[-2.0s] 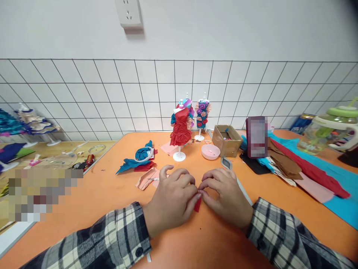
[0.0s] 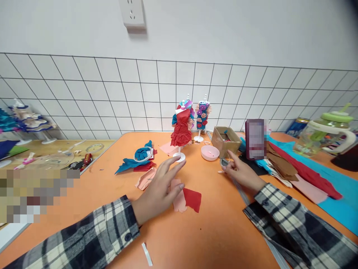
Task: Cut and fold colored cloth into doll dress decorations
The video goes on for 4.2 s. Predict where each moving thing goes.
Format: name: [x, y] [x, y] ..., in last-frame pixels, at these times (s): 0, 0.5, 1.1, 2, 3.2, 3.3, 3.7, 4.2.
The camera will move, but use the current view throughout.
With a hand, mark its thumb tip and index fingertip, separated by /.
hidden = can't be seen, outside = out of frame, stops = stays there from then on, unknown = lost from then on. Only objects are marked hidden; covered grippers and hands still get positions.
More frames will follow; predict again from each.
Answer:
long white tape strip: hidden hidden hidden [210, 196] [204, 194] [204, 193] [233, 178] [232, 178]
short white tape backing: hidden hidden hidden [195, 170] [197, 179] [198, 179] hidden hidden
left hand: [180, 182]/[186, 161] [169, 175]/[175, 165] [172, 175]/[176, 166] [200, 207]/[202, 199] [192, 198]/[188, 189] [190, 197]/[188, 189] [186, 199]/[190, 185] [184, 201]/[191, 188]
right hand: [222, 166]/[226, 150] [231, 171]/[233, 154] [230, 172]/[228, 161] [203, 203]/[199, 162] [195, 196]/[193, 171] [198, 193]/[195, 170] [231, 173]/[234, 153] [230, 171]/[232, 151]

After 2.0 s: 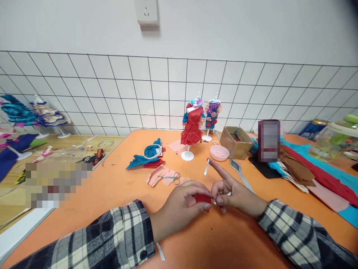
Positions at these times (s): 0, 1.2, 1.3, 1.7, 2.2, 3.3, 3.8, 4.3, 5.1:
small red cloth piece: [203, 200] [203, 200] [203, 200] [203, 200] [203, 200] [203, 200] [203, 200] [205, 200] [201, 187]
small pink cloth strip: [190, 201] [190, 201] [190, 201] [190, 201] [190, 201] [190, 201] [190, 197] [191, 192] [189, 200]
long white tape strip: [223, 197] [215, 193] [215, 192] [243, 179] [243, 180] [250, 177] stops
short white tape backing: [206, 169] [208, 178] [209, 178] hidden hidden hidden hidden hidden hidden
left hand: [212, 206]/[214, 199] [203, 197]/[199, 188] [202, 196]/[199, 188] [197, 198]/[201, 184] [195, 199]/[202, 187] [169, 164]/[170, 155] [190, 202]/[196, 181] [187, 198]/[192, 179] [188, 182]/[188, 189]
right hand: [216, 202]/[210, 161] [207, 196]/[203, 170] [209, 192]/[206, 169] [241, 174]/[245, 154] [240, 172]/[242, 152] [207, 175]/[212, 154] [244, 139]/[251, 120] [212, 208]/[192, 184] [212, 192]/[198, 174]

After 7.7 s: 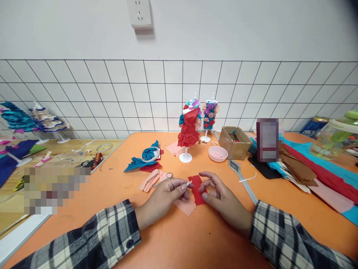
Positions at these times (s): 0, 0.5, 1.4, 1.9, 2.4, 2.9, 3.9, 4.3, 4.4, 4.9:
small red cloth piece: [197, 190] [197, 190] [197, 190] [197, 190] [197, 190] [225, 242] [206, 206] [204, 205] stops
short white tape backing: [189, 183] [190, 204] [192, 191] [194, 200] [195, 211] [195, 211] hidden hidden hidden hidden
left hand: [189, 187]/[193, 190] [202, 210]/[195, 211] [181, 196]/[196, 183] [200, 203]/[202, 207] [190, 186]/[192, 199] outside/[222, 225] [199, 221]/[211, 201] [200, 214]/[208, 193] [200, 209]/[207, 196] [200, 208]/[208, 195]
right hand: [202, 196]/[197, 177] [199, 202]/[196, 204] [212, 185]/[211, 188] [205, 192]/[204, 195] [211, 183]/[204, 177] [206, 191]/[199, 190] [243, 138]/[238, 126] [224, 147]/[219, 144] [209, 179]/[204, 173] [204, 196]/[202, 197]

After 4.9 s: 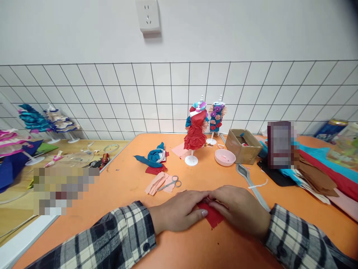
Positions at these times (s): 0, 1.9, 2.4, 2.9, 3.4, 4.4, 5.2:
left hand: [208, 214]/[216, 201] [204, 220]/[215, 196] stops
right hand: [211, 201]/[209, 203] [253, 186]/[249, 183] [253, 182]/[245, 179] [253, 182]/[250, 174] [250, 181]/[250, 184] [255, 185]/[250, 178] [252, 182]/[245, 181]

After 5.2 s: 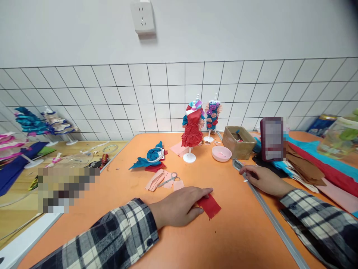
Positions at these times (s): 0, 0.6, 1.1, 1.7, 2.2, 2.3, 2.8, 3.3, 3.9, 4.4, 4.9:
small red cloth piece: [210, 205] [210, 205] [204, 211] stops
left hand: [201, 212]/[212, 192] [205, 201]/[211, 189] [203, 196]/[206, 200] [203, 199]/[205, 201] [202, 201]/[209, 194] [203, 202]/[210, 195] [203, 202]/[210, 196] [203, 203]/[211, 196] [202, 205]/[211, 198] [201, 205]/[211, 198] [211, 199]/[211, 189]
right hand: [247, 176]/[240, 175] [232, 180]/[233, 180] [217, 185]/[214, 182] [210, 200]/[203, 196] [246, 179]/[243, 180] [253, 180]/[250, 181] [248, 182]/[245, 182] [251, 184]/[244, 185] [250, 175]/[245, 176] [251, 173]/[242, 166] [227, 186]/[217, 180]

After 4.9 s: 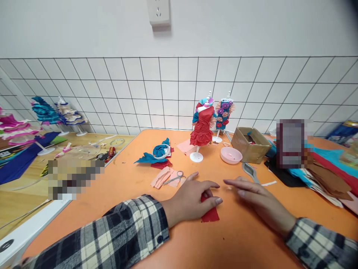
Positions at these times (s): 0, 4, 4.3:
left hand: [221, 202]/[221, 191] [213, 213]/[224, 194] [212, 211]/[221, 190]

